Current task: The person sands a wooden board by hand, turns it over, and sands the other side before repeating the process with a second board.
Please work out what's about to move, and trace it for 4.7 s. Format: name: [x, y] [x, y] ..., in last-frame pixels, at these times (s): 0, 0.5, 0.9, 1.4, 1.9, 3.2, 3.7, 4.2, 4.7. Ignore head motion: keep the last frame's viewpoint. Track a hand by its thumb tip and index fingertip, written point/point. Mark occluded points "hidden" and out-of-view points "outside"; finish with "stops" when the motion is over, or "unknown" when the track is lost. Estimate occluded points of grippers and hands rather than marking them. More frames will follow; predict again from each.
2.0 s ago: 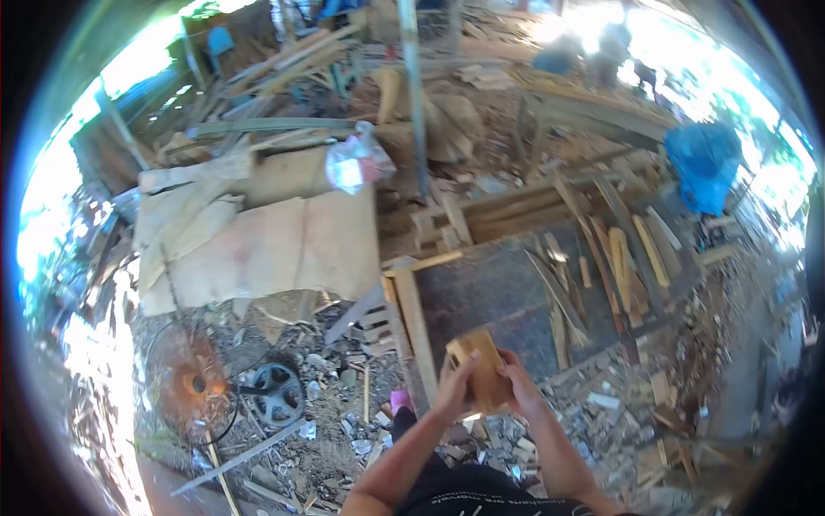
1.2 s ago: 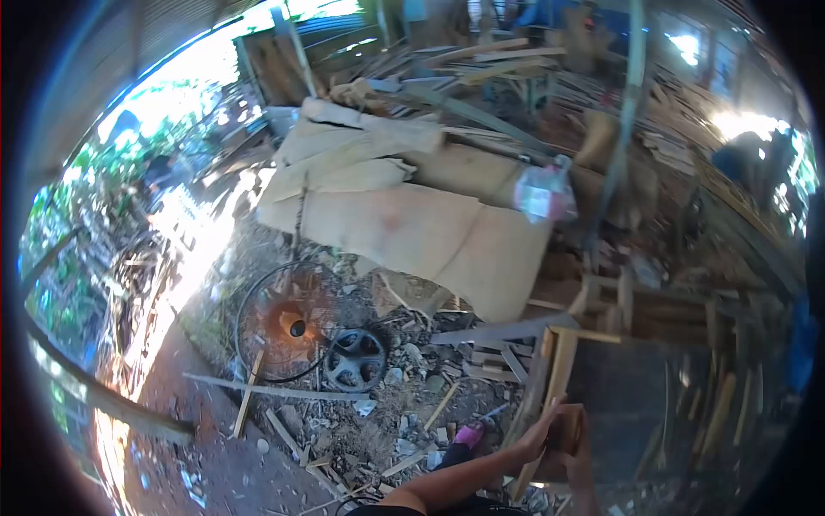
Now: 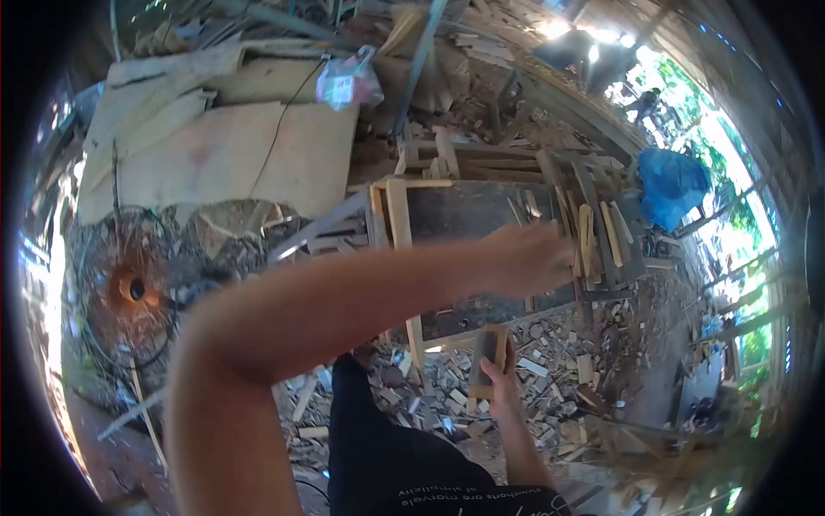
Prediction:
wooden sanding block: [490, 360] [483, 359] [435, 301] [376, 145] [455, 284] [409, 207] [392, 202] [400, 145] [396, 251]
long narrow wooden board: [404, 240] [401, 245] [398, 242] [394, 233] [400, 241] [403, 256] [402, 261] [397, 239] [394, 226]
left hand: [559, 281]/[558, 263] [424, 323]/[398, 289] [424, 319]/[393, 297] [422, 324]/[396, 292] [431, 321]/[392, 292] [428, 332]/[399, 296] [425, 333]/[396, 300] [425, 333]/[396, 299] [432, 326]/[394, 303]
right hand: [482, 361]/[505, 338] [473, 359]/[498, 335] [420, 321]/[447, 284] [370, 160]/[378, 130] [440, 299]/[466, 265] [395, 231]/[403, 193] [388, 220]/[386, 186] [390, 164]/[405, 130] [397, 270]/[380, 245]

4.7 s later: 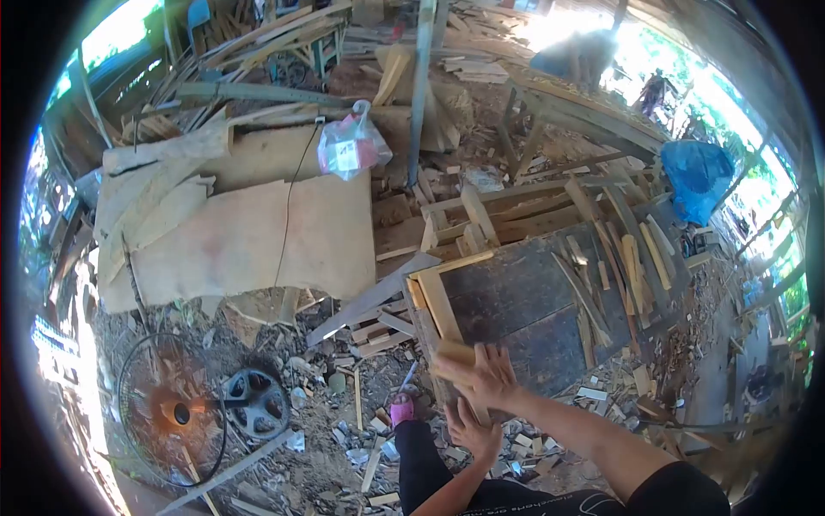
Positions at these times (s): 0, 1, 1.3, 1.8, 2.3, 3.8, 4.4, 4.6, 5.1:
wooden sanding block: [456, 362] [525, 365] [531, 381] [530, 377] [529, 376] [531, 381] [533, 376] [505, 373] [425, 230]
long narrow wooden board: [446, 329] [456, 346] [456, 350] [460, 361] [462, 353] [461, 347] [459, 343] [460, 344] [455, 337]
left hand: [500, 416]/[458, 402] [494, 424]/[461, 399] [500, 418]/[457, 400] [477, 356]/[445, 332] [465, 327]/[429, 305] [488, 393]/[453, 374] [502, 412]/[457, 392] [503, 420]/[462, 397] [500, 418]/[461, 395]
right hand: [460, 381]/[438, 362] [514, 381]/[529, 344] [517, 399]/[530, 363] [517, 398]/[530, 364] [516, 400]/[529, 365] [515, 398]/[531, 364] [519, 393]/[541, 358] [496, 392]/[517, 355] [424, 250]/[430, 215]

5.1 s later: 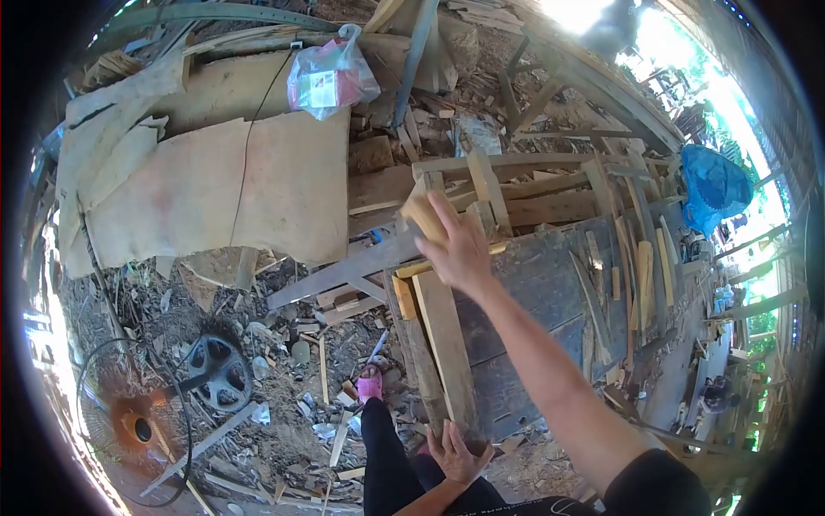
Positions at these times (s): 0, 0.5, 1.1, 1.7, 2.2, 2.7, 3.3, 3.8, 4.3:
wooden sanding block: [427, 217] [505, 409] [451, 228] [491, 409] [435, 193] [496, 411] [446, 202] [490, 392] [460, 299]
long narrow wooden board: [446, 347] [453, 364] [453, 364] [452, 364] [448, 352] [451, 361] [444, 339] [442, 363] [444, 360]
right hand: [422, 245]/[436, 195] [494, 427]/[520, 380] [440, 253]/[465, 206] [475, 431]/[503, 388] [423, 220]/[444, 171] [487, 429]/[512, 387] [433, 223]/[451, 183] [478, 402]/[501, 363] [444, 317]/[464, 265]

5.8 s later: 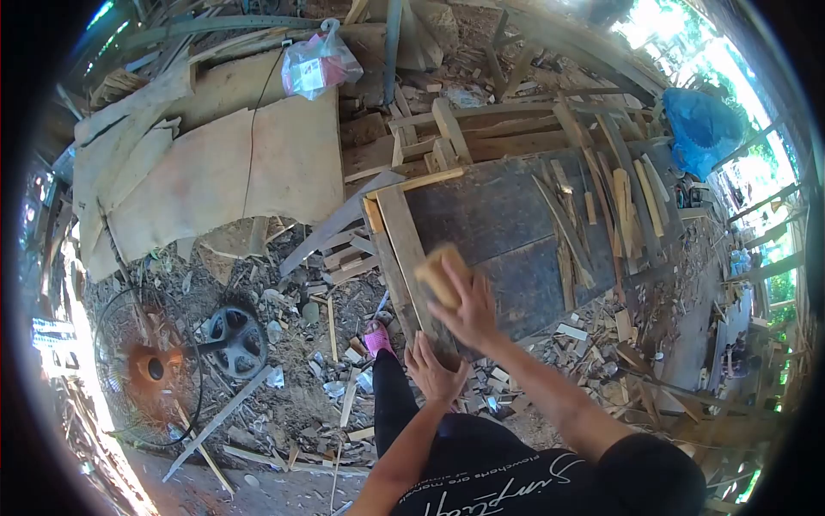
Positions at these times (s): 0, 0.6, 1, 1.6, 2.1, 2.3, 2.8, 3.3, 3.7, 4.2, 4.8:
wooden sanding block: [442, 276] [367, 163] [448, 274] [391, 153] [441, 320] [415, 270] [396, 159] [436, 258] [410, 138] [445, 283] [431, 178]
long narrow wooden board: [412, 264] [418, 272] [417, 275] [418, 268] [415, 268] [405, 239] [417, 271] [414, 268] [417, 270] [415, 261] [417, 269]
right hand: [433, 306]/[447, 261] [364, 186]/[356, 147] [441, 302]/[450, 253] [386, 174]/[394, 131] [435, 342]/[436, 304] [409, 290]/[401, 253] [384, 183]/[400, 132] [423, 283]/[442, 239] [395, 158]/[411, 118] [431, 305]/[443, 262] [417, 200]/[436, 155]

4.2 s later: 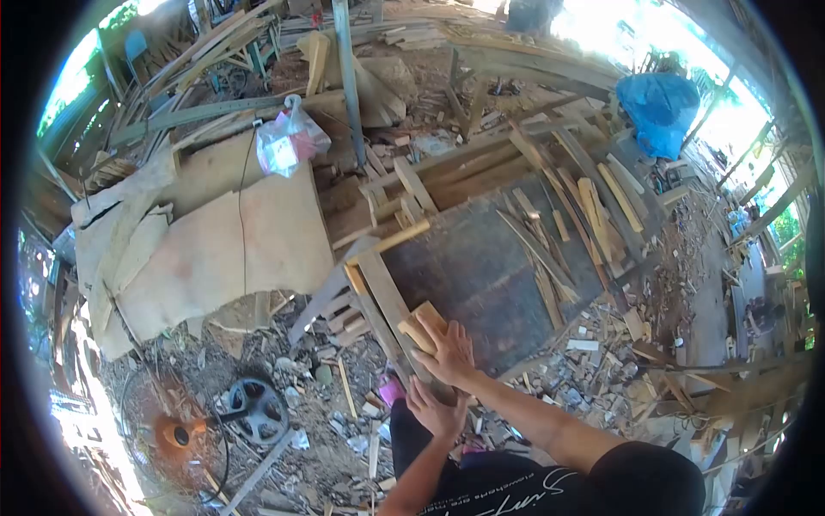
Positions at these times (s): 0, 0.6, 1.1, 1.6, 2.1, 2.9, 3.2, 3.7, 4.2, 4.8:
wooden sanding block: [424, 329] [393, 239] [489, 319] [490, 318] [489, 320] [329, 218] [372, 278] [388, 293] [372, 252] [342, 247]
long narrow wooden board: [397, 313] [402, 320] [404, 328] [409, 327] [403, 321] [401, 320] [402, 329] stops
right hand: [415, 351]/[418, 311] [385, 260]/[393, 218] [478, 336]/[489, 300] [478, 338]/[488, 301] [477, 337]/[487, 301] [331, 239]/[323, 206] [373, 300]/[365, 257] [385, 319]/[373, 284] [372, 275]/[366, 232] [342, 267]/[331, 234]

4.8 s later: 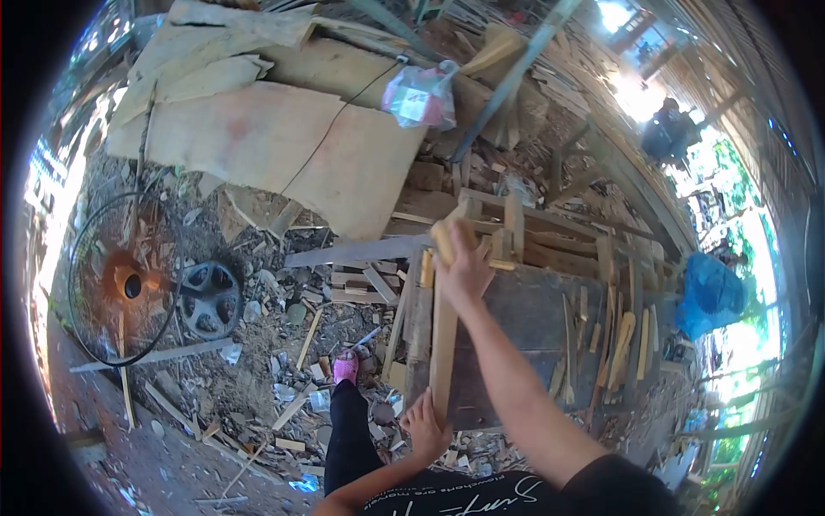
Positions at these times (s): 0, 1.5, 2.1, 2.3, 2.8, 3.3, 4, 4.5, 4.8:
wooden sanding block: [452, 241] [478, 349] [450, 219] [470, 210] [463, 371] [475, 210] [457, 262] [473, 334] [450, 374]
long narrow wooden board: [443, 343] [444, 340] [443, 332] [443, 335] [448, 325] [443, 331] [443, 345] [443, 342] [445, 324]
right hand: [437, 256]/[453, 223] [459, 370]/[487, 334] [436, 237]/[452, 201] [454, 226]/[480, 193] [447, 384]/[467, 352] [461, 229]/[485, 196] [444, 279]/[459, 244] [456, 356]/[474, 319] [437, 397]/[444, 363]

